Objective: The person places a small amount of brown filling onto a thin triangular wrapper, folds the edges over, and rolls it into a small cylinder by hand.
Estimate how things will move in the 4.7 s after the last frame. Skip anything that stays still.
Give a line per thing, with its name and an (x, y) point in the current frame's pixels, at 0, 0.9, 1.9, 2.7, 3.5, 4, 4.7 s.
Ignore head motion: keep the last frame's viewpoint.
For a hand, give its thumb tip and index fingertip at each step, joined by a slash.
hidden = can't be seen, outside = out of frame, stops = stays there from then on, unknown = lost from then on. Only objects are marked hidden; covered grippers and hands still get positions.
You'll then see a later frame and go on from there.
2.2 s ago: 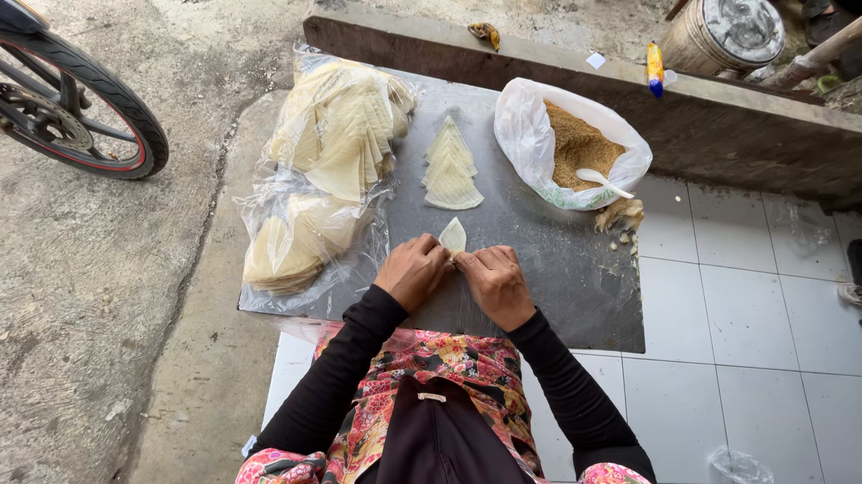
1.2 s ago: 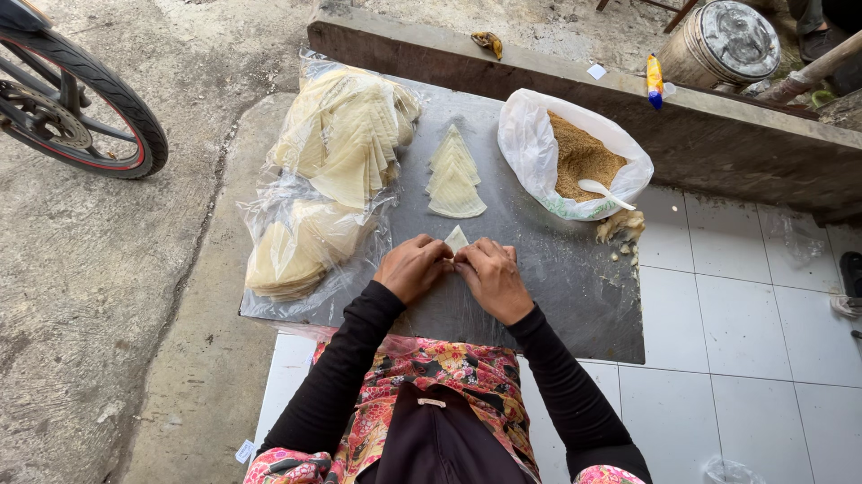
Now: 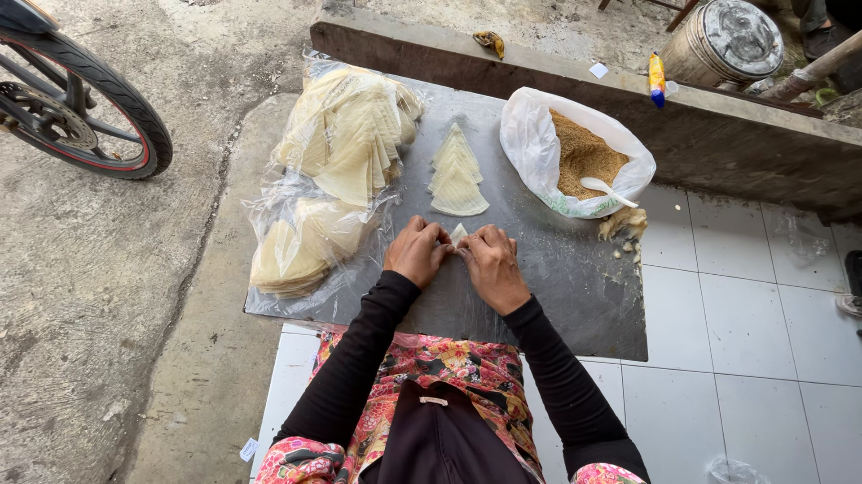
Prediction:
white plastic spoon: (605, 190) (605, 190) (605, 190) (605, 190) (604, 186) (611, 184) (473, 263)
thin triangular wrapper: (459, 198) (459, 198) (459, 198) (462, 223) (461, 264) stops
left hand: (450, 249)/(441, 241) (444, 233)/(434, 233) (435, 220)/(427, 220) (450, 221)/(438, 225) (438, 264)/(430, 262) stops
right hand: (462, 254)/(462, 244) (472, 259)/(461, 233) (468, 231)/(471, 224) (488, 389)/(473, 367) (615, 196)/(618, 192) (625, 191)/(624, 193) (499, 267)/(495, 261)

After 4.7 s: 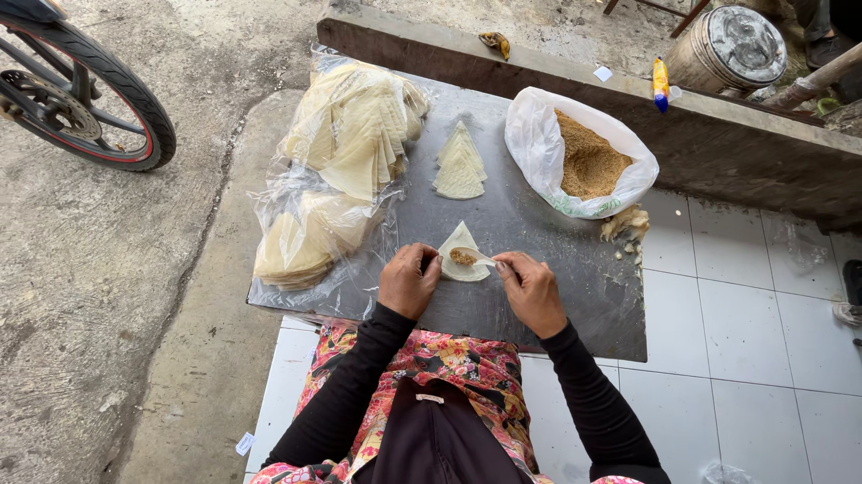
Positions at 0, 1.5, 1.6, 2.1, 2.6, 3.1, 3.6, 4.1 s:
white plastic spoon: (477, 258) (602, 182) stops
thin triangular wrapper: (462, 258) (458, 257) (457, 256) (454, 247) (455, 241) stops
left hand: (437, 258)/(432, 255) (436, 258)/(434, 248) (438, 258)/(436, 248) (447, 265)/(447, 248) (448, 269)/(451, 260) (447, 269)/(449, 255) (447, 252)/(445, 249) (448, 246)/(443, 238)
right hand: (502, 264)/(498, 258) (491, 277)/(488, 267) (486, 276)/(481, 265) (465, 268)/(464, 257) (465, 281)/(460, 259) (462, 276)/(460, 257) (466, 258)/(465, 248) (465, 257)/(468, 245)

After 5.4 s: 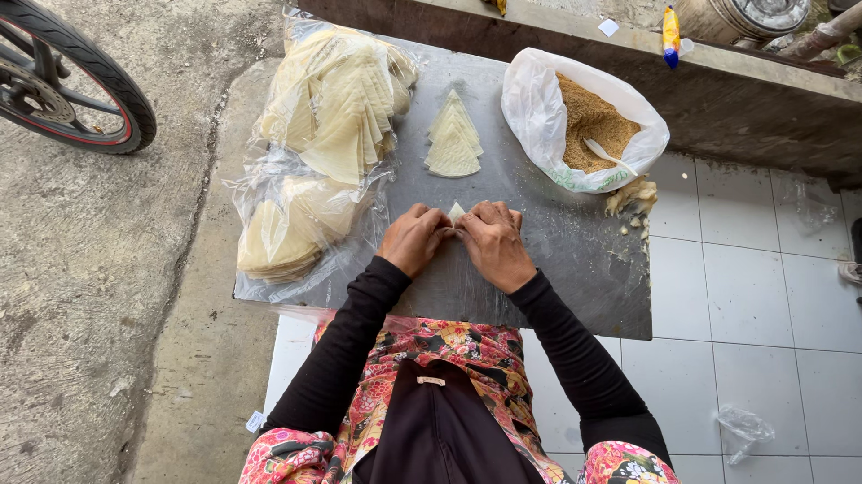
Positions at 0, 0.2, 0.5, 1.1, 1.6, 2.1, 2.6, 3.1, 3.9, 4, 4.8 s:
white plastic spoon: (609, 156) (609, 156) (609, 156) (609, 156) (609, 156) (609, 156) (609, 156) (603, 151) (617, 149) (619, 149) (471, 240)
thin triangular wrapper: (455, 218) (455, 220) (455, 217) (447, 199) (457, 196) hidden hidden hidden hidden hidden hidden
thin triangular wrapper: (453, 159) (453, 159) (453, 159) (453, 159) (453, 159) (462, 161) (470, 171) (458, 233) (453, 237) stops
left hand: (447, 231)/(441, 225) (444, 224)/(441, 219) (447, 222)/(442, 218) (431, 203)/(430, 198) (434, 196)/(431, 190) (449, 169)/(434, 156) (452, 167)/(443, 168) (437, 233)/(431, 232) (434, 238)/(429, 235) stops
right hand: (459, 233)/(459, 224) (457, 232)/(458, 220) (459, 227)/(458, 217) (476, 208)/(454, 173) (461, 202)/(466, 194) (461, 327)/(465, 317) (547, 284)/(543, 259) (619, 159)/(630, 161) (641, 158)/(645, 161) (645, 160)/(648, 163) (493, 248)/(497, 245)

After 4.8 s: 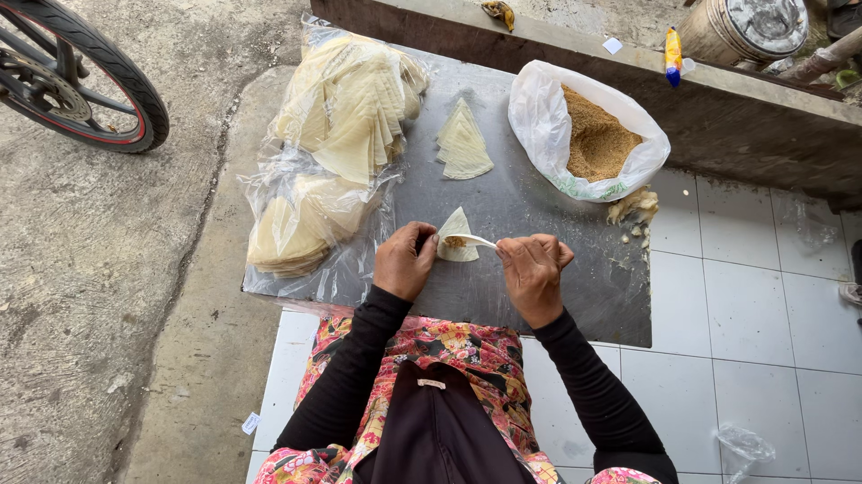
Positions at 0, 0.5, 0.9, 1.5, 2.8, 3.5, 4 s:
white plastic spoon: (474, 241) (520, 215) (635, 171) (611, 161) stops
left hand: (434, 236)/(430, 231) (432, 231)/(431, 228) (434, 239)/(432, 224) (444, 243)/(443, 235) (448, 256)/(447, 238) (443, 247)/(445, 236) (446, 229)/(443, 215)
right hand: (496, 250)/(500, 246) (544, 237)/(548, 236) (630, 194)/(642, 184) (473, 258)/(477, 248) (460, 255)/(456, 245) (460, 248)/(457, 239) (464, 234)/(463, 224)

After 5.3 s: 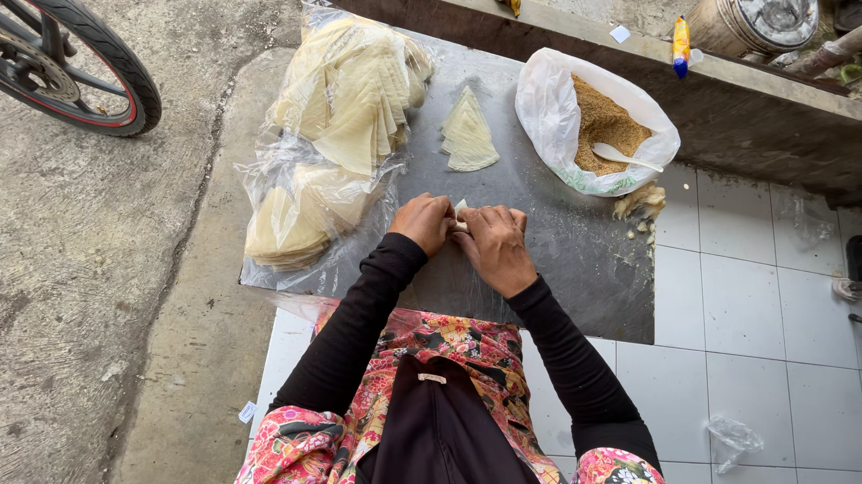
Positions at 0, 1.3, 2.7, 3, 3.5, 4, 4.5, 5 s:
white plastic spoon: (622, 157) (622, 157) (622, 157) (622, 157) (614, 149) (627, 153) (625, 152) (542, 180)
thin triangular wrapper: (461, 218) (452, 201) hidden hidden hidden hidden hidden hidden
thin triangular wrapper: (471, 152) (471, 152) (474, 142) (467, 181) (467, 206) (461, 208) (462, 212) (460, 216)
left hand: (450, 219)/(446, 216) (439, 190)/(436, 183) (461, 156)/(445, 156) (457, 192)/(444, 193) (445, 220)/(442, 213) (444, 219)/(437, 211) (441, 222)/(436, 217) (435, 221)/(432, 217)
right hand: (459, 234)/(462, 216) (474, 214)/(465, 183) (439, 324)/(439, 306) (523, 324)/(510, 299) (627, 160)/(639, 161) (639, 164)/(645, 160) (643, 160)/(644, 160) (566, 189)/(563, 184)

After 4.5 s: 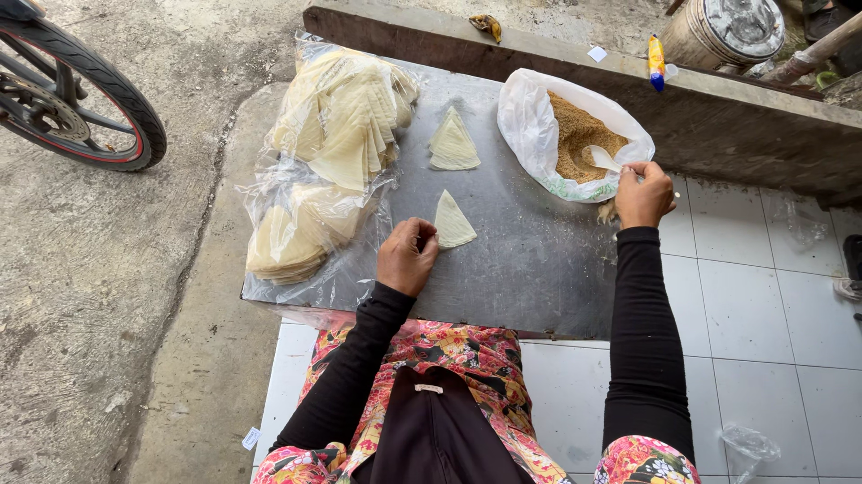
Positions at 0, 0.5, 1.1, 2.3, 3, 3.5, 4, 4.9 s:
white plastic spoon: (607, 161) (528, 192) (465, 228) (588, 166) stops
right hand: (626, 169)/(627, 169) (552, 199)/(548, 194) (486, 234)/(487, 226) (483, 254)/(491, 239) (467, 250)/(466, 242) (473, 233)/(472, 221) (454, 240)/(455, 227) (455, 250)/(449, 232)

